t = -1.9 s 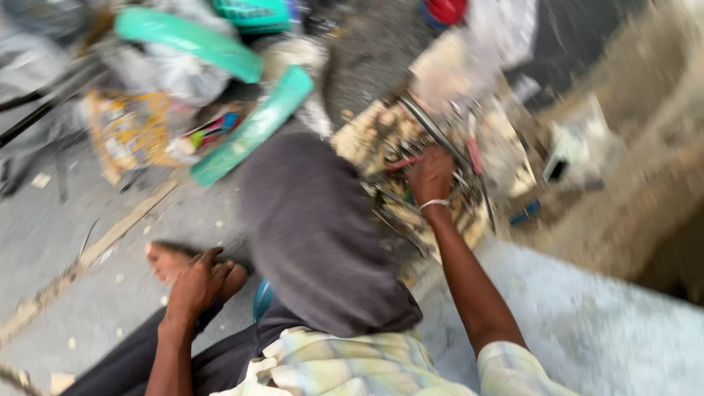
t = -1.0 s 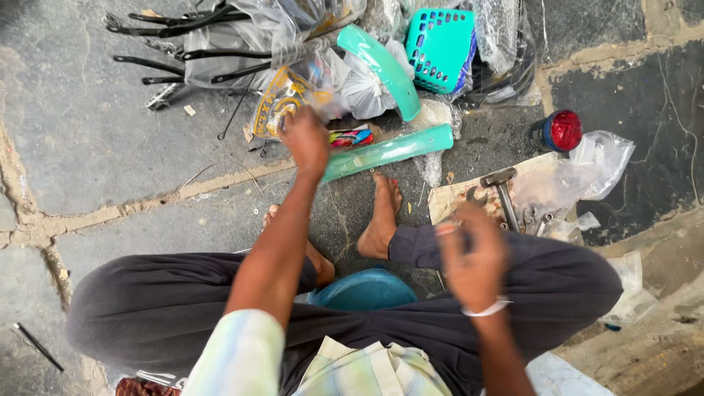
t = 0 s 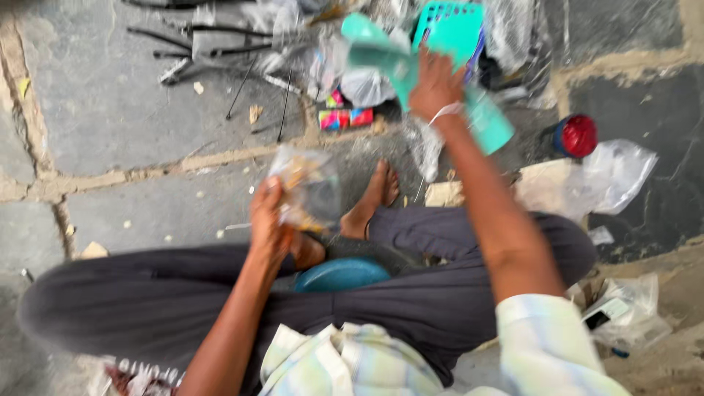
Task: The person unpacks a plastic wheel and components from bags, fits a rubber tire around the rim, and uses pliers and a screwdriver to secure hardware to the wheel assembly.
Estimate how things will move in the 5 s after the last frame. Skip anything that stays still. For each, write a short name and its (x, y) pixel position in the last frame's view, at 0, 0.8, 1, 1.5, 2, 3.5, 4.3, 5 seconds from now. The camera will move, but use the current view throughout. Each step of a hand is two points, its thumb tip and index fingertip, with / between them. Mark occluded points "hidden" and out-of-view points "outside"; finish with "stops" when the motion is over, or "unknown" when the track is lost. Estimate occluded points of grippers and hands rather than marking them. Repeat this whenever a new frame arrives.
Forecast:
clear plastic bag with yellow print: (306, 187) (322, 188) (328, 184) (328, 176) (328, 238) (324, 209) (318, 210) (295, 157)
left hand: (273, 182)/(281, 177) (263, 173)/(273, 175) (275, 175)/(302, 171) (291, 185)/(289, 182) (314, 186)/(317, 196) (298, 228)/(295, 229) (301, 169)/(296, 165) (291, 167)/(300, 153)
right hand: (415, 85)/(424, 40) (373, 163)/(360, 161) (373, 161)/(359, 157) (359, 179)/(357, 173) (323, 217)/(326, 207) (354, 181)/(360, 179) (333, 232)/(340, 230) (362, 165)/(353, 174)

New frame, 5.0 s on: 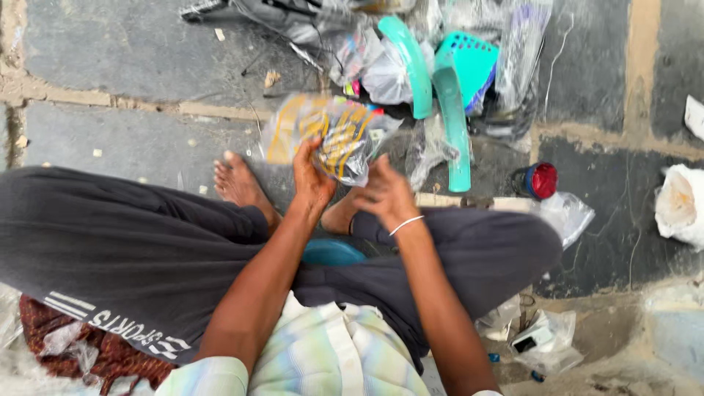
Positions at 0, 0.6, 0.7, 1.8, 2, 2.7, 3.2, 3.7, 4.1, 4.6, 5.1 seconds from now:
clear plastic bag with yellow print: (328, 134) (321, 169) (325, 171) (332, 139) (320, 159) (341, 199) (340, 214) (323, 221) (301, 220) (303, 191) (323, 174)
black metal wheel bracket: hidden hidden hidden hidden hidden hidden (355, 167) (338, 174) (352, 185) (346, 132) (346, 132)
left hand: (318, 143)/(327, 133) (305, 169)/(318, 167) (303, 167)/(318, 165) (293, 157)/(298, 167) (293, 157)/(307, 162) (328, 156)/(355, 165) (343, 179)/(344, 171) (322, 163)/(324, 178) (277, 166)/(266, 167) (268, 156)/(258, 169) (285, 165)/(303, 177)
right hand: (385, 160)/(369, 167) (360, 157)/(365, 162) (355, 159)/(357, 158) (377, 165)/(367, 156) (368, 161)/(355, 158) (350, 243)/(346, 239) (368, 171)/(371, 163) (328, 182)/(331, 172) (331, 190)/(345, 194) (347, 168)/(342, 175) (355, 165)/(354, 149)

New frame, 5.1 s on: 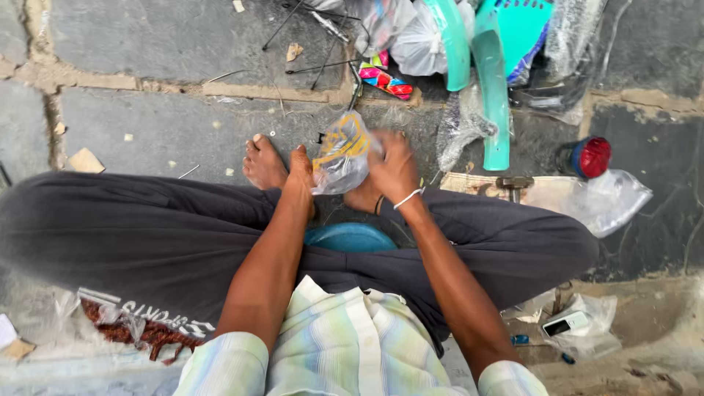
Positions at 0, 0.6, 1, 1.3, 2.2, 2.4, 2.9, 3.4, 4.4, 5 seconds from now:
clear plastic bag with yellow print: (341, 154) (336, 142) (343, 112) (395, 68) hidden hidden hidden hidden hidden hidden
black training wheel with teal hub: hidden hidden (354, 174) (354, 174) (354, 174) (354, 174) (354, 174) (354, 174) (335, 172) (333, 170)
small clear hardware packet: hidden hidden hidden hidden hidden (416, 182) (416, 182) (375, 172) (390, 175) (403, 213)
left hand: (303, 144)/(322, 155) (315, 147)/(321, 149) (301, 147)/(308, 152) (287, 115)/(298, 143) (312, 176)/(305, 165) (324, 176)/(318, 164) (318, 169)/(313, 157) (293, 76)/(284, 57) (332, 162)/(328, 156) (390, 208)/(394, 210)
right hand: (373, 147)/(372, 130) (367, 139)/(361, 99) (372, 130)/(386, 124) (416, 105)/(424, 107) (529, 202)/(519, 193) (511, 228)/(500, 214) (451, 252)/(457, 232) (388, 174)/(395, 168) (389, 173)/(388, 174) (407, 218)/(404, 207)

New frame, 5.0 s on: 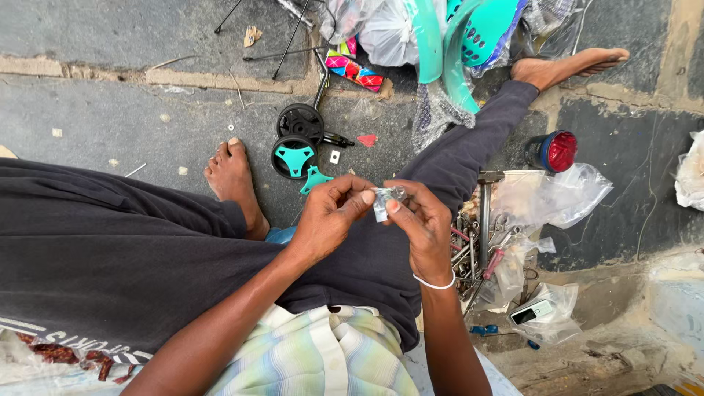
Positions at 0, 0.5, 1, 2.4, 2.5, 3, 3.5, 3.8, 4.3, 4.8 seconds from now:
small clear hardware packet: (386, 200) (383, 186) (381, 195) (389, 183) (393, 199) (384, 189) (386, 193) (376, 195) (374, 195) (353, 167)
left hand: (372, 195)/(376, 196) (360, 195)/(350, 194) (373, 197)/(380, 197) (381, 197)/(379, 189) (378, 199)/(373, 192) (373, 198)/(374, 194) (384, 200)/(381, 196) (368, 195)/(364, 197) (368, 195)/(363, 176) (344, 169)/(339, 156)
right hand: (389, 205)/(386, 193) (387, 198)/(391, 196) (392, 200)/(408, 172) (393, 186)/(407, 166) (432, 160)/(447, 138) (397, 197)/(412, 162) (383, 192)/(396, 183) (513, 142)/(515, 136) (376, 200)/(369, 189) (353, 167)/(355, 163)

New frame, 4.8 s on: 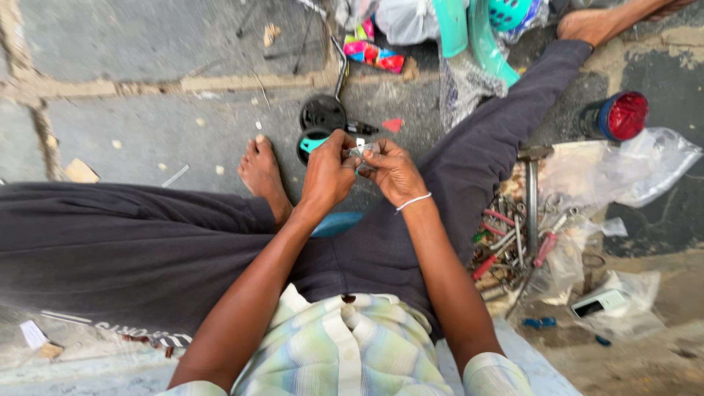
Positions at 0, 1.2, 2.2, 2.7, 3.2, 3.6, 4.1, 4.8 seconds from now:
plain black training wheel: (322, 113) (322, 113) (322, 113) (322, 113) (325, 111) (276, 96) stops
black metal wheel bracket: (360, 129) (360, 129) (360, 129) (360, 129) (357, 124) (328, 94) (290, 198) (263, 175)
small clear hardware packet: (359, 155) (342, 148) (321, 146) (251, 118) (186, 92) stops
small metal washer: hidden hidden hidden hidden hidden (409, 150) (413, 157) (390, 158)
left hand: (356, 158)/(350, 146) (344, 154)/(339, 143) (329, 140)/(332, 132) (251, 117)/(212, 114) (324, 143)/(323, 139) (331, 116)/(320, 82) (322, 158)/(311, 153) (312, 174)/(311, 166)
right hand: (367, 155)/(369, 152) (362, 145)/(356, 149) (371, 142)/(372, 148) (388, 133)/(383, 124) (374, 125)/(380, 124) (338, 91)/(345, 85) (420, 156)/(421, 144) (417, 157)/(420, 145)

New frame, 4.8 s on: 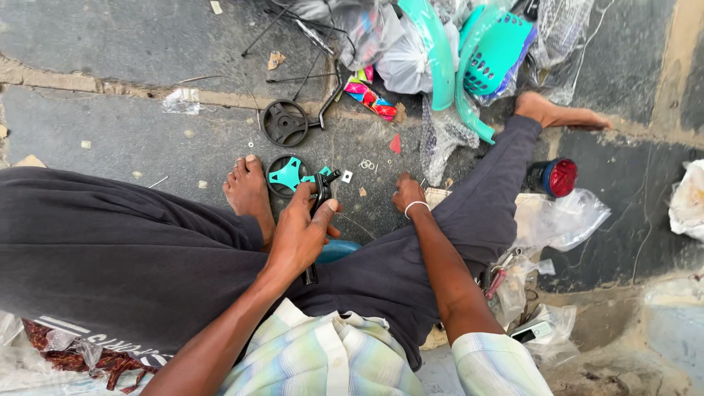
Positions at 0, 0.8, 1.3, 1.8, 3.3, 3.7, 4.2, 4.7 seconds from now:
plain black training wheel: (285, 122) (285, 122) (285, 122) (285, 122) (286, 111) (353, 160) (386, 189) (394, 194)
black metal wheel bracket: (318, 204) (342, 209) (352, 213) (361, 216) (294, 175) (326, 180) (353, 198) (356, 201)
small metal washer: (388, 193) (367, 194) (372, 204) hidden hidden hidden hidden hidden
left hand: (333, 203)/(327, 193) (350, 217)/(339, 205) (360, 228)/(357, 221) (369, 236)/(369, 220) (307, 185)/(306, 180) (329, 199)/(320, 173) (346, 217)/(350, 185) (352, 221)/(354, 188)
right hand: (397, 192)/(401, 181) (368, 202)/(373, 182) (373, 214)/(378, 197) (384, 223)/(392, 205) (264, 134)/(278, 84) (382, 176)/(355, 122) (397, 220)/(400, 145) (401, 231)/(412, 151)

